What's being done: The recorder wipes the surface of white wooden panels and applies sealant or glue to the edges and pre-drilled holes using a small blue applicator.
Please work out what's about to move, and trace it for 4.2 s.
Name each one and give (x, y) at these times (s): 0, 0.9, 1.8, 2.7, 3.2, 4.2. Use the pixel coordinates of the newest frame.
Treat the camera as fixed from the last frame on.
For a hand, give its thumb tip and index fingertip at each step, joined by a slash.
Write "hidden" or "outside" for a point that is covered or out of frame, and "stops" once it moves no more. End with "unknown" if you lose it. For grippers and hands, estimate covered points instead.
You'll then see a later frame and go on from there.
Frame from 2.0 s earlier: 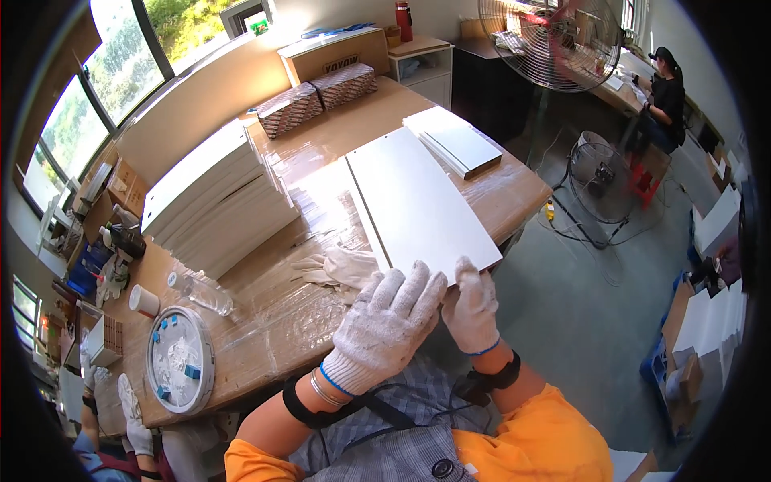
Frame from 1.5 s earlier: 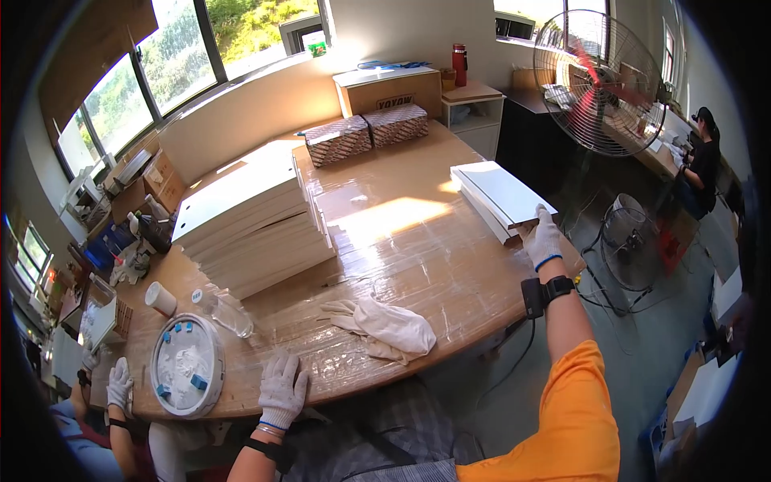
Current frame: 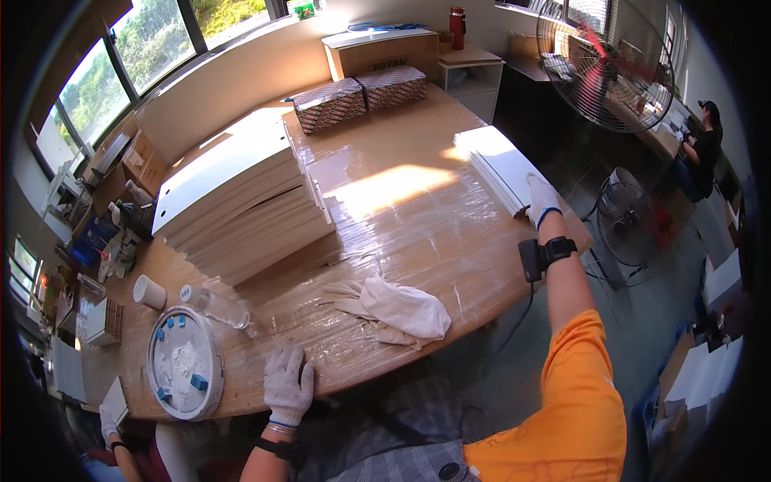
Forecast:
white wooden panel: (223, 166) (219, 172) (287, 403) (279, 415) (285, 414) (294, 410)
off-white wiping cloth: (395, 310) (395, 310) (374, 311) (292, 446) (388, 356) (322, 381)
left hand: (310, 368)/(298, 352) (320, 362)/(308, 348) (244, 426)/(261, 408) (227, 435)/(256, 406) (227, 435)/(255, 405) (283, 441)/(286, 428)
right hand: (529, 174)/(528, 183) (264, 181)/(250, 143) (383, 310)/(358, 277) (333, 431)/(296, 436) (413, 344)/(378, 327) (348, 371)/(316, 361)

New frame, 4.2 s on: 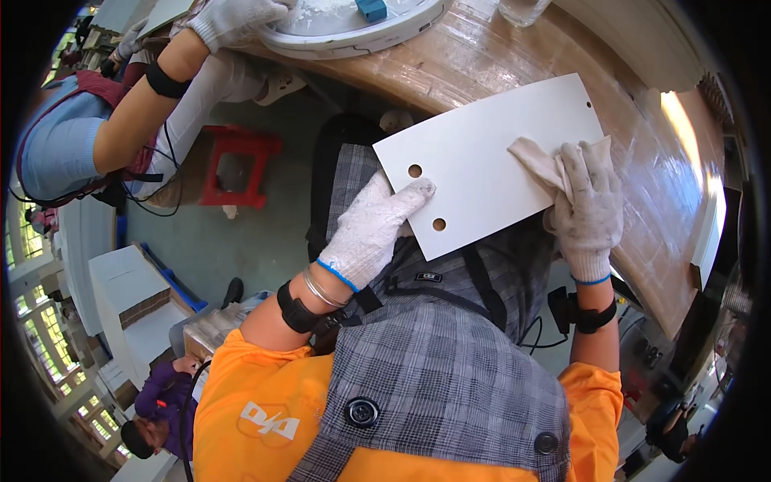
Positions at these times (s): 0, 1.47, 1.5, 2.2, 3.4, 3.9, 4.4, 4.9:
white wooden panel: (492, 163) (494, 163) (494, 163) (489, 136) (489, 131) stops
off-white wiping cloth: (548, 169) (551, 161) (552, 161) (595, 215) (592, 205) (598, 200) (598, 201) (594, 196)
left hand: (424, 182)/(429, 164) (408, 235)/(413, 214) (408, 235)/(409, 215) (385, 179)/(414, 180) (388, 180)/(416, 180) (396, 177)/(422, 180) stops
right hand: (568, 189)/(568, 148) (568, 184)/(569, 146) (568, 184)/(569, 146) (615, 187)/(622, 165) (609, 179)/(616, 159) stops

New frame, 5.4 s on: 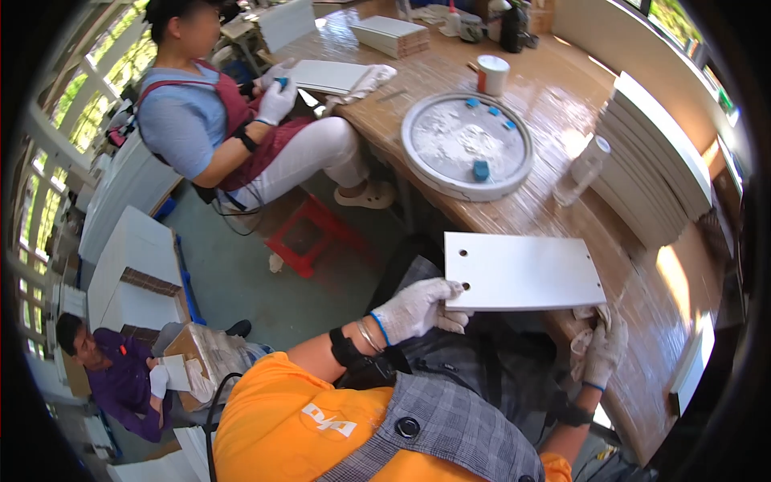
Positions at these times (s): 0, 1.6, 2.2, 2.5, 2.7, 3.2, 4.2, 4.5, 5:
white wooden panel: (525, 272) (516, 280) (549, 274) (593, 291) (551, 310) (546, 309) (527, 306) stops
off-white wiping cloth: (584, 341) (598, 335) (665, 318) (513, 308) (618, 291) (472, 316) (482, 277) (511, 339) (516, 270)
left hand: (453, 284)/(466, 293) (445, 272)/(460, 288) (500, 290)/(499, 274) (495, 320)/(510, 303) (487, 319)/(509, 303) (468, 326)/(485, 302) (425, 262)/(470, 282) (426, 260)/(474, 287) (428, 259)/(476, 286)
right hand: (601, 323)/(609, 306) (616, 323)/(622, 311) (685, 306)/(703, 294) (521, 310)/(536, 273) (642, 290)/(642, 280) (476, 332)/(500, 280) (495, 302)/(497, 270) (532, 355)/(525, 329) (520, 299)/(525, 264)

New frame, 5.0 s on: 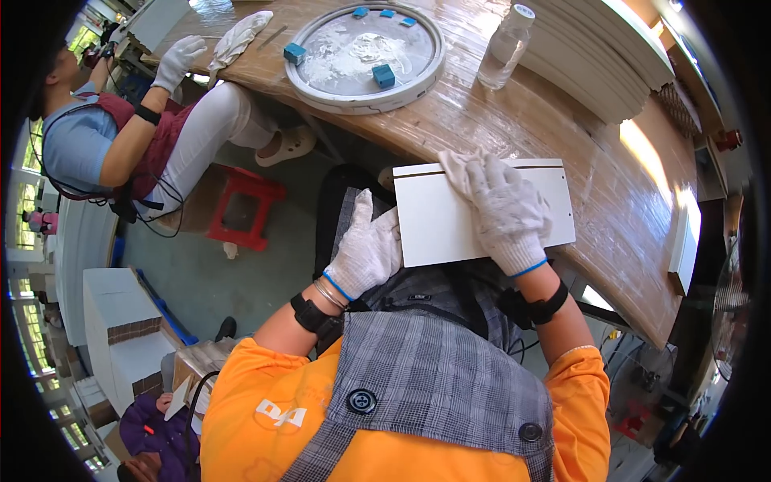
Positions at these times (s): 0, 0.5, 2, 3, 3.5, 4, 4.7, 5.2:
off-white wiping cloth: (464, 175) (515, 200) (625, 227) stops
thin metal blade: hidden hidden (579, 126) (532, 138) (513, 144) (462, 173) (459, 175) (411, 208)
left hand: (360, 190)/(424, 203) (385, 202)/(411, 204) (425, 234)/(434, 226) (435, 242)/(444, 232) (437, 242)/(445, 232) (435, 252)/(445, 228) (434, 257)/(442, 218) (434, 267)/(444, 221)
right hand: (479, 206)/(474, 166) (536, 231)/(523, 195) (582, 137)/(586, 137) (541, 166)/(538, 139) (526, 180)/(520, 147) (488, 204)/(477, 169) (469, 209)/(468, 172) (434, 246)/(424, 202)

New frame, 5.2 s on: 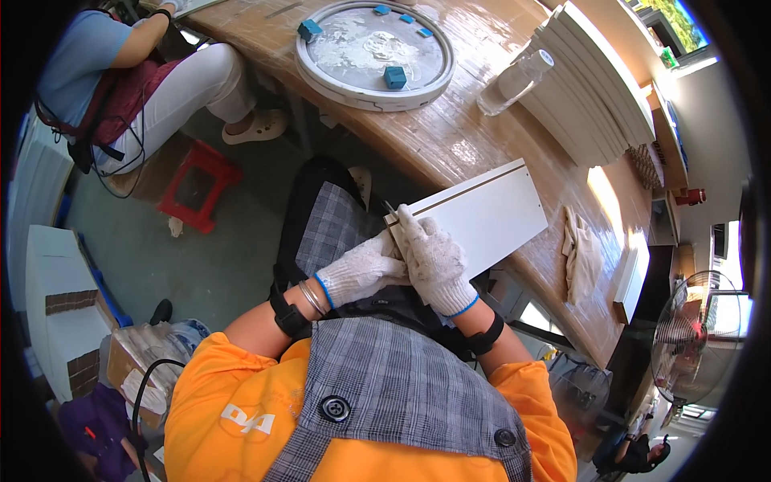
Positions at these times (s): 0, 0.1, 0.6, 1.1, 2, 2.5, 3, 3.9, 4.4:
thin metal blade: (392, 210) (410, 199) (384, 222) (402, 233) (400, 237) (398, 237) (399, 236) (436, 190) (539, 156)
left hand: (408, 271)/(420, 227) (408, 271)/(422, 229) (405, 272)/(420, 228) (408, 272)/(423, 229) (407, 270)/(421, 230) (405, 272)/(420, 229) (407, 270)/(421, 230) (402, 270)/(416, 234) (399, 258)/(409, 233)
right hand: (408, 250)/(406, 206) (409, 250)/(409, 205) (407, 260)/(403, 212) (417, 271)/(411, 228) (417, 272)/(410, 231) (416, 271)/(408, 230) (417, 270)/(410, 231) (448, 222)/(440, 194) (536, 170)/(537, 164)

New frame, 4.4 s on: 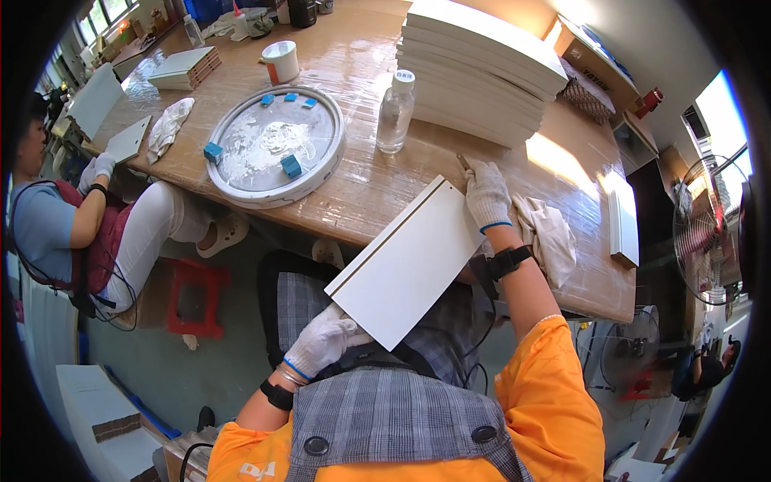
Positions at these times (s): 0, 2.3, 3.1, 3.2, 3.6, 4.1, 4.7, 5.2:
white wooden panel: (406, 260) (337, 272) (347, 267) stops
blue applicator block: (290, 166) (341, 191) (349, 163) (333, 145) (293, 121) (285, 125) (289, 112) (336, 147)
left hand: (354, 321)/(362, 293) (297, 317)/(310, 298) (299, 313)/(312, 296) (300, 316)/(314, 297) (306, 319)/(322, 299) (308, 320)/(324, 300) unknown
right hand: (466, 178)/(465, 171) (356, 194)/(339, 176) (360, 168)/(354, 147) (341, 152)/(339, 133) (301, 122)/(293, 110) (296, 124)/(285, 117) (295, 110)/(290, 98) (359, 143)/(331, 149)

